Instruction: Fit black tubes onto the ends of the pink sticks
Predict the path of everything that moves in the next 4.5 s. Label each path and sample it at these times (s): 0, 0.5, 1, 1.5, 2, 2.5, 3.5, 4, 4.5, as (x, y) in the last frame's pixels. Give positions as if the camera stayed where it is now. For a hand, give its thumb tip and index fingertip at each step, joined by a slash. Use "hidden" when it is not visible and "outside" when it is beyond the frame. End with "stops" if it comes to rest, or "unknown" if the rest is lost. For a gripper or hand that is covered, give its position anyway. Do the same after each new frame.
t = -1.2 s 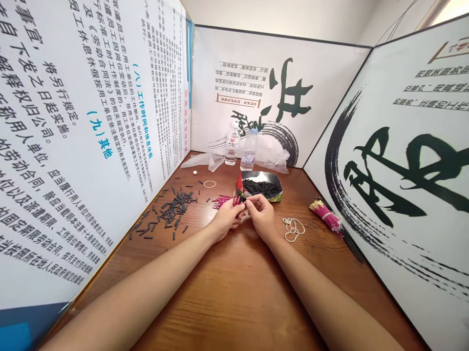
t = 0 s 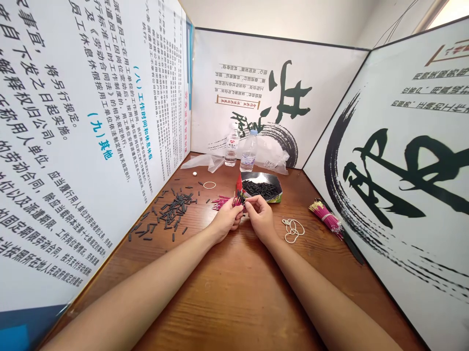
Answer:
left hand: (245, 206)/(243, 205) (242, 209)/(239, 208) (246, 206)/(242, 207) (242, 208)/(238, 207) (245, 207)/(241, 208) (246, 206)/(241, 206) (241, 211)/(238, 209) (236, 204)/(242, 208) (239, 205)/(239, 208)
right hand: (245, 203)/(247, 204) (244, 203)/(246, 204) (246, 203)/(246, 204) (245, 204)/(245, 204) (246, 205)/(246, 204) (246, 205)/(244, 204) (252, 208)/(248, 202) (253, 207)/(251, 199) (258, 198)/(253, 195)

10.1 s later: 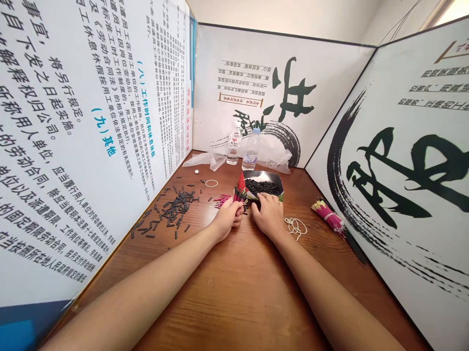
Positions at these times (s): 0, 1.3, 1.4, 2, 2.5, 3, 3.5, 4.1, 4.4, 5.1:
right hand: (255, 203)/(256, 195) (255, 201)/(253, 198) (254, 202)/(252, 198) (249, 203)/(250, 201) (247, 203)/(250, 203) (251, 203)/(249, 200) (256, 201)/(254, 198) (254, 208)/(253, 202) (255, 205)/(255, 196) (261, 199)/(254, 193)

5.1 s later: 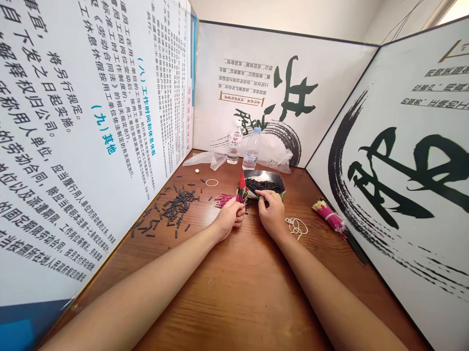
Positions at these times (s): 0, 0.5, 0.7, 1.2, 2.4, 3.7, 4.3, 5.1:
right hand: (262, 198)/(254, 192) (254, 203)/(251, 203) (254, 202)/(251, 200) (255, 200)/(251, 197) (259, 200)/(253, 200) (250, 203)/(248, 202) (245, 205)/(247, 201) (251, 203)/(247, 201)

